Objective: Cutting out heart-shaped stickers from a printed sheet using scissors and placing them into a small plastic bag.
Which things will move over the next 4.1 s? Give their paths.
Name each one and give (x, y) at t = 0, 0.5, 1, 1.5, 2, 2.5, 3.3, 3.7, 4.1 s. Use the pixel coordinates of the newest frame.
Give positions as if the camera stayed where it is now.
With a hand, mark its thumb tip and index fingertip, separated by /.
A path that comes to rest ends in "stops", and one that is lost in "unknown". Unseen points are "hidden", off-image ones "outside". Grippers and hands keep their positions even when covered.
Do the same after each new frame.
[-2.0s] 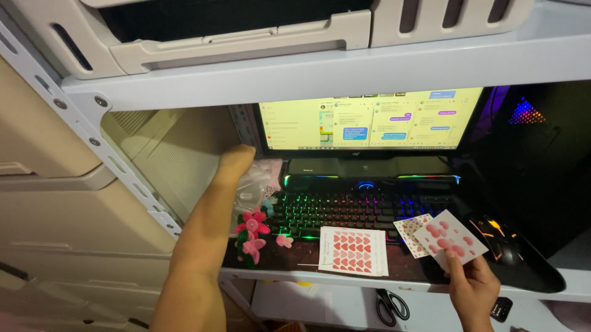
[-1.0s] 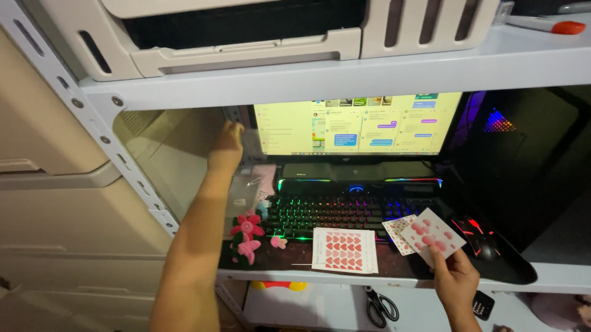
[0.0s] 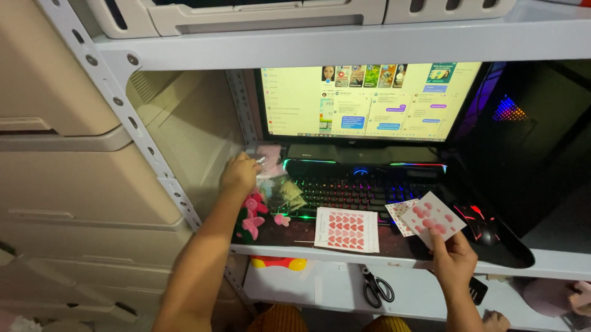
white sticker sheet with large pink hearts: (432, 219) (434, 220) (388, 232) (357, 239) (380, 222) (374, 221) (356, 226) (353, 238) (358, 225)
small clear plastic bag: (269, 168) (272, 168) (330, 230) (330, 260) (324, 277) (330, 294) (333, 294) stops
left hand: (258, 164)/(258, 169) (260, 148)/(264, 145) (313, 221)/(304, 209) (324, 240)/(323, 231) (324, 254)/(313, 256) (331, 260)/(329, 264) (337, 259)/(325, 265) (335, 256)/(324, 259) (333, 259)/(329, 258)
right hand: (435, 230)/(435, 230) (437, 230)/(438, 226) (396, 246)/(392, 239) (360, 252)/(360, 238) (391, 238)/(392, 234) (383, 207)/(382, 205) (362, 211)/(362, 212) (356, 221)/(357, 223) (362, 211)/(364, 213)

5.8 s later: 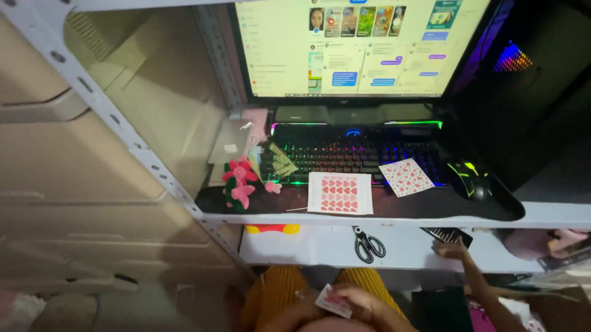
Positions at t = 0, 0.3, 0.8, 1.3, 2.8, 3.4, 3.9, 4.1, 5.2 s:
white sticker sheet with large pink hearts: (334, 301) (343, 297) (349, 288) (349, 296) (353, 272) (388, 241) (370, 188) (357, 194) (344, 225)
small clear plastic bag: hidden hidden (292, 251) (302, 245) (338, 224) (336, 237) stops
left hand: (352, 283)/(346, 274) (338, 291)/(329, 272) (291, 254)/(294, 252) (296, 251)/(293, 256) (335, 222)/(329, 224) (333, 233)/(332, 236) (346, 248)/(337, 253) (343, 247)/(335, 252) (335, 245)/(331, 246)
right hand: (333, 305)/(326, 297) (341, 287)/(339, 286) (350, 278)/(347, 280) (349, 283)/(345, 281) (360, 256)/(357, 260) (405, 229)/(402, 223) (383, 175)/(379, 171) (370, 178)/(369, 181) (340, 206)/(354, 217)

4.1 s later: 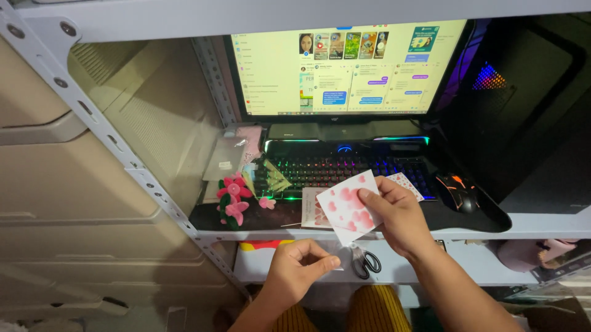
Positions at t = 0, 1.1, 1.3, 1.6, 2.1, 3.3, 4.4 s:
white sticker sheet with large pink hearts: (351, 207) (338, 238) (335, 235) (330, 223) (329, 233) (321, 260) (322, 265)
small clear plastic bag: (331, 258) (332, 255) (332, 250) (327, 246) (325, 251) (321, 265) (321, 267)
left hand: (338, 261)/(330, 266) (330, 259)/(326, 260) (326, 254)/(321, 257) (323, 249)/(321, 238) (314, 240)/(309, 220) (305, 236)/(301, 238) (303, 229)/(300, 228)
right hand: (363, 193)/(362, 195) (335, 220)/(349, 230) (336, 213)/(331, 207) (348, 232)/(343, 208) (343, 237)/(339, 203) (343, 248)/(331, 227) (347, 237)/(340, 238)

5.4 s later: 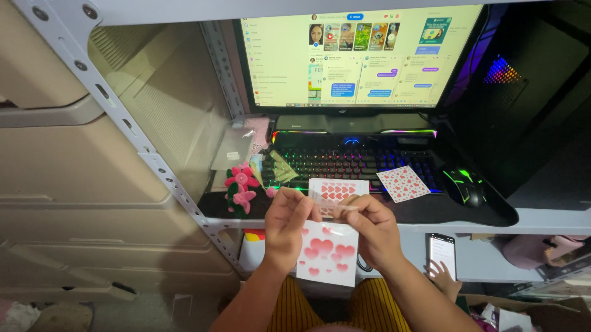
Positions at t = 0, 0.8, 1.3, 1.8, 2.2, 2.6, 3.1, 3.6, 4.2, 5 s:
white sticker sheet with large pink hearts: (328, 253) (334, 251) (334, 252) (333, 259) (323, 243) (398, 177) (352, 148) (317, 149) (290, 152) (294, 147)
small clear plastic bag: (328, 251) (334, 250) (334, 251) (333, 256) (322, 241) (400, 170) (351, 141) (316, 145) (290, 148) (294, 145)
small clear plastic bag: hidden hidden hidden hidden hidden hidden hidden (263, 158) (248, 212) (343, 234)
left hand: (306, 201)/(306, 202) (308, 201)/(307, 202) (309, 206)/(309, 206) (304, 205)/(305, 207) (290, 205)/(293, 203) (276, 198)/(274, 194) (263, 201)/(266, 188) (263, 177)/(262, 178) (203, 220)/(202, 217) (332, 256)/(328, 243)
right hand: (351, 212)/(352, 217) (354, 200)/(351, 203) (348, 201)/(344, 201) (347, 201)/(341, 203) (338, 224)/(336, 228) (415, 179)/(414, 181) (361, 143)/(367, 140) (322, 143)/(328, 143) (305, 153)/(312, 153) (353, 224)/(353, 230)

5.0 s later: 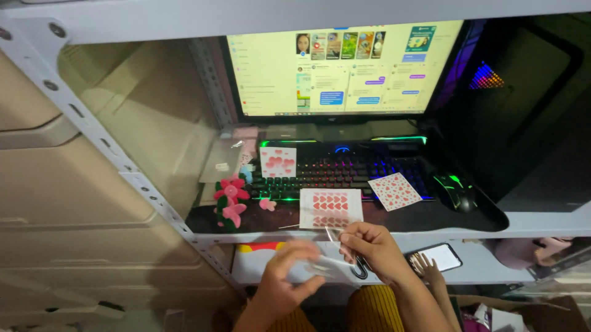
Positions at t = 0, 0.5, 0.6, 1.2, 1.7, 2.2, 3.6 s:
sticker sheet with tiny red hearts: (394, 191) (394, 191) (394, 191) (394, 191) (394, 191) (394, 191) (337, 224)
small clear plastic bag: (331, 249) (326, 276) (326, 275) (326, 268) (325, 277) stops
left hand: (319, 273)/(315, 259) (308, 239)/(310, 236) (305, 238)/(299, 228) (313, 255)/(301, 247) (317, 261)/(302, 241) (321, 263)/(313, 244) (317, 260)/(306, 268)
right hand: (341, 237)/(341, 243) (335, 250)/(335, 255) (334, 251)/(335, 256) (342, 244)/(352, 222) (329, 253)/(333, 256) (330, 254)/(332, 260) (361, 226)/(363, 216)

